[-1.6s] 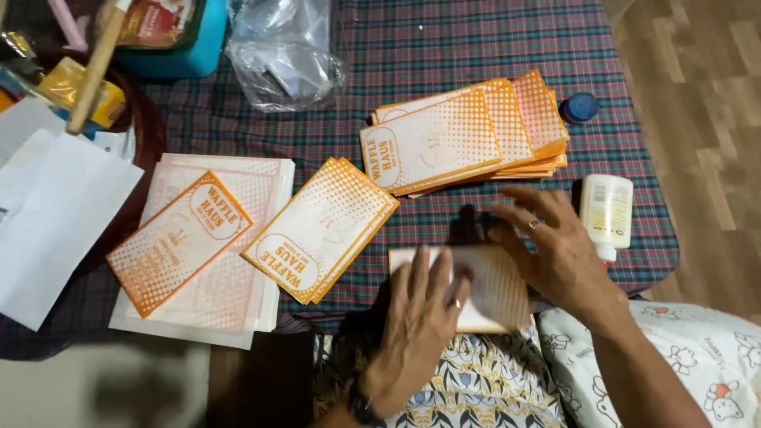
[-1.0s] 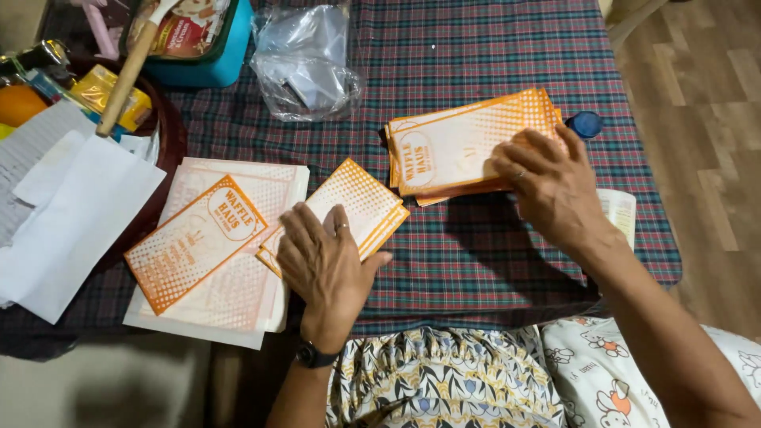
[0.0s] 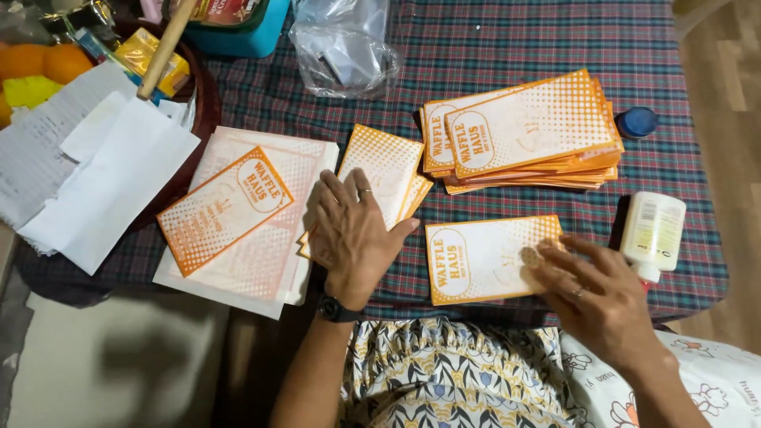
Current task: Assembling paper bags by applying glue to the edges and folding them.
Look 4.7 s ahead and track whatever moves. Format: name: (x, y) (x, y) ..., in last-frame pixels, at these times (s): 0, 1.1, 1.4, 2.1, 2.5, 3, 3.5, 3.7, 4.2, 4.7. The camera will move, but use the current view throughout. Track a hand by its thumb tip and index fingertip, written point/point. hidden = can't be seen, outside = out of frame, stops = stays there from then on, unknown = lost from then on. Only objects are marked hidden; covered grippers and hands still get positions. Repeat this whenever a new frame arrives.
orange Waffle Haus paper bag: (375, 178) (377, 175) (390, 185) (415, 165) (412, 147) (397, 162) (375, 165) (370, 185) (348, 181) (344, 197)
small bunch of orange paper bags: (369, 204) (365, 205) (374, 226) (401, 212) (397, 204) (388, 204) (365, 212) (369, 214) (353, 209) (344, 213)
stack of pale printed sheets: (252, 218) (252, 218) (252, 218) (266, 208) (260, 211) (257, 206) (257, 207) stops
left hand: (417, 221)/(353, 169) (406, 225)/(374, 201) (258, 238)/(228, 225) (242, 254)/(174, 283) (305, 269)/(232, 253) (290, 259)/(226, 244) (263, 272)/(234, 250) (279, 258)/(256, 237) (329, 209)/(312, 171) (471, 289)/(465, 256)
right hand: (536, 287)/(534, 265) (399, 186)/(425, 164) (411, 196)/(429, 149) (440, 178)/(455, 136) (435, 161)/(450, 120) (430, 171)/(435, 131) (402, 183)/(411, 139) (395, 194)/(402, 147) (453, 207)/(477, 125) (571, 287)/(570, 268)

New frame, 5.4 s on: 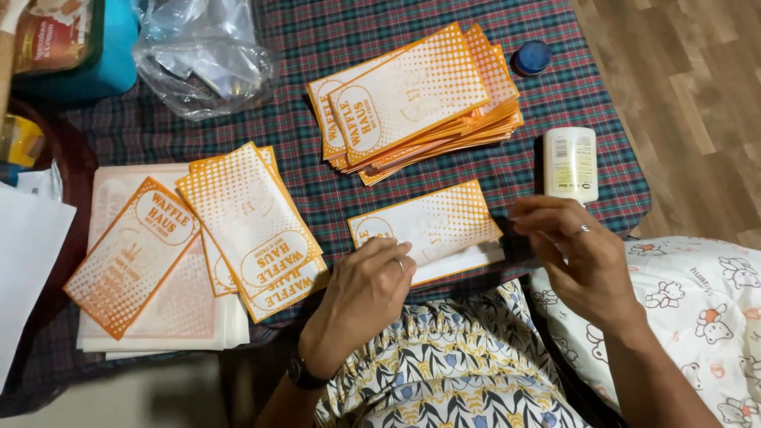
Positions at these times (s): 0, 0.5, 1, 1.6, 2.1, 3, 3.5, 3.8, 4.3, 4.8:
orange Waffle Haus paper bag: (426, 232) (430, 232) (424, 233) (435, 224) (452, 221) (459, 216) stops
left hand: (412, 269)/(398, 284) (389, 225)/(384, 231) (455, 267)/(453, 252) (424, 253)/(423, 266) (408, 256)/(419, 245) (396, 265)/(416, 258) (411, 283)/(419, 252) (413, 284)/(423, 252) (426, 289)/(406, 265) (424, 289)/(407, 264)
right hand: (533, 238)/(519, 230) (511, 255)/(455, 222) (534, 222)/(511, 207) (441, 308)/(425, 284) (429, 318)/(421, 278) (423, 320)/(417, 277) (437, 314)/(425, 279) (460, 298)/(450, 267) (487, 285)/(481, 254) (500, 276)/(520, 237)

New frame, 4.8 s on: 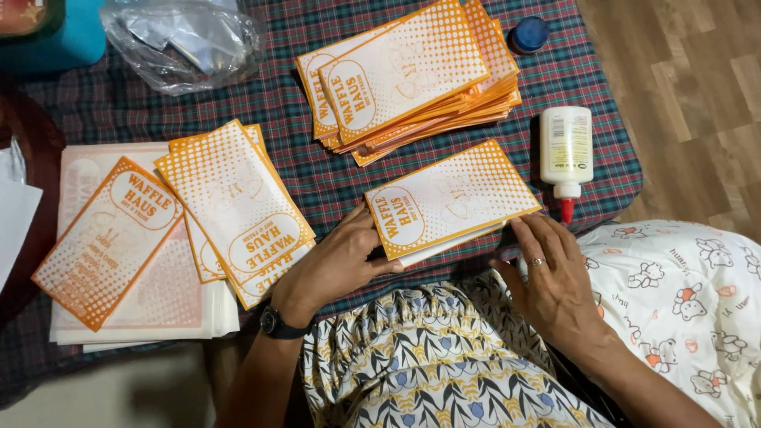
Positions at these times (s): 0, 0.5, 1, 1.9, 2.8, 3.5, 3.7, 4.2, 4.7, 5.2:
orange Waffle Haus paper bag: (451, 200) (450, 201) (449, 199) (448, 203) (420, 199) (419, 198) (418, 198) (418, 192) (413, 188) (407, 183)
white glue bottle with red nozzle: (566, 152) (566, 152) (566, 152) (566, 152) (568, 143) (540, 143) (551, 175) (585, 201) (503, 230) (434, 239)
left hand: (419, 271)/(401, 246) (404, 269)/(417, 234) (401, 252)/(417, 228) (409, 266)/(401, 205) (471, 220)/(439, 201) (478, 253)/(449, 151) (478, 260)/(448, 152) (467, 232)/(449, 177) (442, 207)/(451, 179) (433, 189)/(445, 185)
right hand: (492, 257)/(514, 218) (454, 277)/(449, 246) (430, 284)/(400, 267) (485, 274)/(504, 225) (576, 153)/(596, 128) (534, 162)/(564, 138) (546, 196)/(576, 158) (583, 223)/(619, 191) (502, 254)/(523, 222) (442, 255)/(457, 217)

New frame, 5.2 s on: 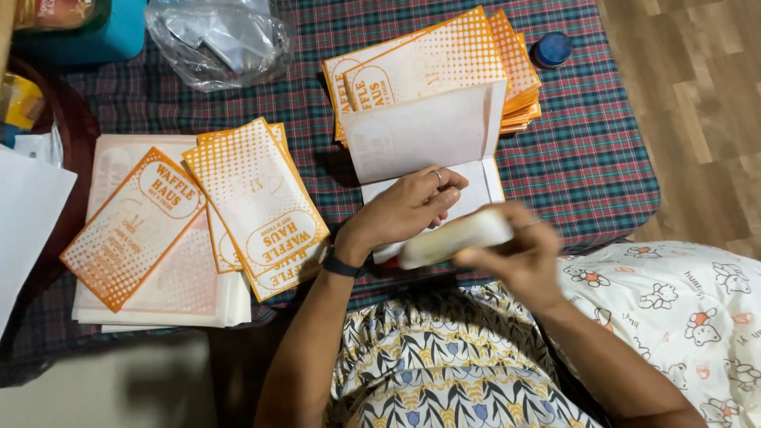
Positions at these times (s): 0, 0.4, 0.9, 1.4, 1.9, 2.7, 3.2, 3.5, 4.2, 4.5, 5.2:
orange Waffle Haus paper bag: (428, 184) (431, 180) (434, 183) (440, 208) (440, 203) (437, 201) (438, 201) (437, 205) (439, 204) (446, 211) (246, 187)
orange Waffle Haus paper bag: (422, 63) (422, 63) (422, 63) (422, 63) (422, 63) (422, 63) (422, 63) (422, 63) (422, 63) (432, 78) (443, 204)
white glue bottle with red nozzle: (454, 240) (589, 167) (591, 155) stops
left hand: (454, 191)/(466, 189) (473, 221)/(472, 193) (480, 218)/(473, 204) (479, 240)/(490, 233) (423, 261)/(422, 253) (405, 258)/(412, 241) (412, 251)/(412, 240) (481, 218)/(479, 195) (397, 200)/(354, 175) (469, 304)/(463, 218) (279, 225)/(257, 183)
right hand: (458, 258)/(476, 221) (610, 143)/(621, 141) (563, 122)/(564, 86) (523, 177)/(521, 153) (521, 252)/(518, 235) (499, 244)/(490, 228) (500, 230)/(487, 161) (501, 230)/(490, 168) (502, 238)/(493, 162) (472, 128)/(464, 77) (478, 233)/(459, 229)

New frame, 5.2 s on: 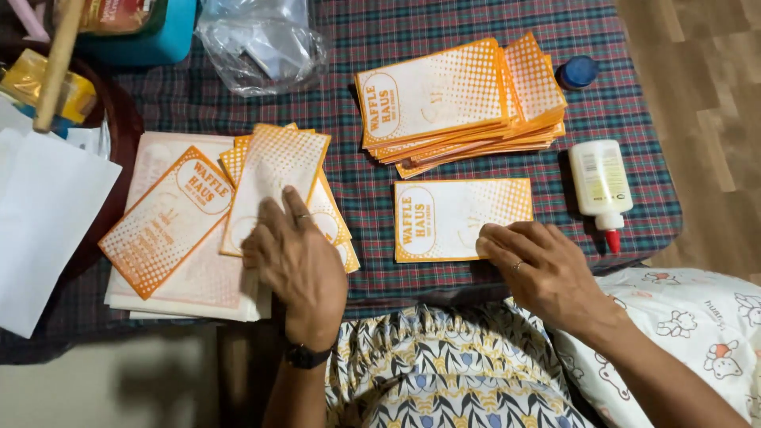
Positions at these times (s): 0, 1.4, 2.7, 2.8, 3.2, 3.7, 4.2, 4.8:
orange Waffle Haus paper bag: (464, 220) (457, 221) (453, 223) (454, 220) (452, 212) (451, 220) (454, 209) (451, 201)
white glue bottle with red nozzle: (601, 185) (631, 202) (591, 190) (587, 170) (599, 230) (609, 243) (510, 251) (541, 209)
left hand: (304, 230)/(286, 189) (439, 214)/(440, 197) (496, 273)/(484, 197) (497, 277)/(481, 200) (494, 278)/(483, 198) (486, 256)/(468, 219) (459, 214)/(475, 201) (452, 219)/(468, 206)
right hand: (497, 250)/(478, 245) (628, 222)/(654, 197) (573, 210)/(602, 182) (570, 185)/(600, 165) (588, 255)/(605, 223) (592, 266)/(617, 239) (491, 268)/(509, 238) (545, 223)/(566, 200)

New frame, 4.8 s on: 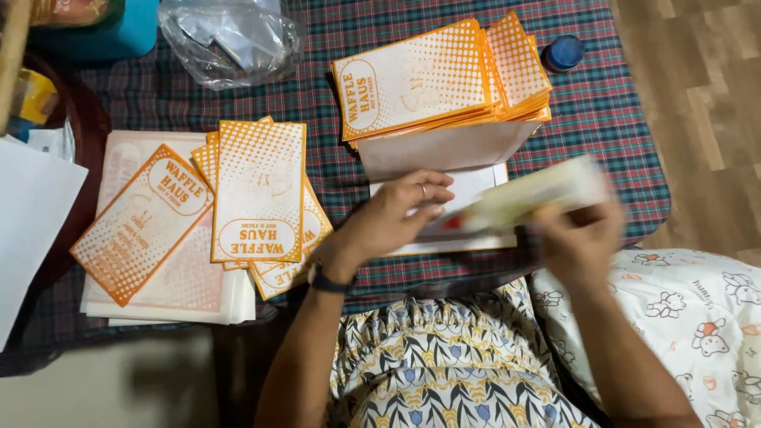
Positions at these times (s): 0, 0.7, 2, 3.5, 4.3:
orange Waffle Haus paper bag: (440, 190) (444, 214) (445, 210) (441, 250) (242, 186)
orange Waffle Haus paper bag: (410, 80) (410, 80) (410, 80) (417, 83) (441, 209)
white glue bottle with red nozzle: (531, 197) (597, 176) (606, 162) (606, 162) (599, 166)
left hand: (441, 210)/(456, 196) (425, 265)/(425, 257) (417, 258)/(412, 238) (429, 273)/(447, 239) (439, 264)/(436, 229)
right hand: (537, 211)/(558, 186) (604, 163)/(631, 151) (500, 251)/(494, 183) (500, 123)/(459, 105) (566, 182)/(589, 153)

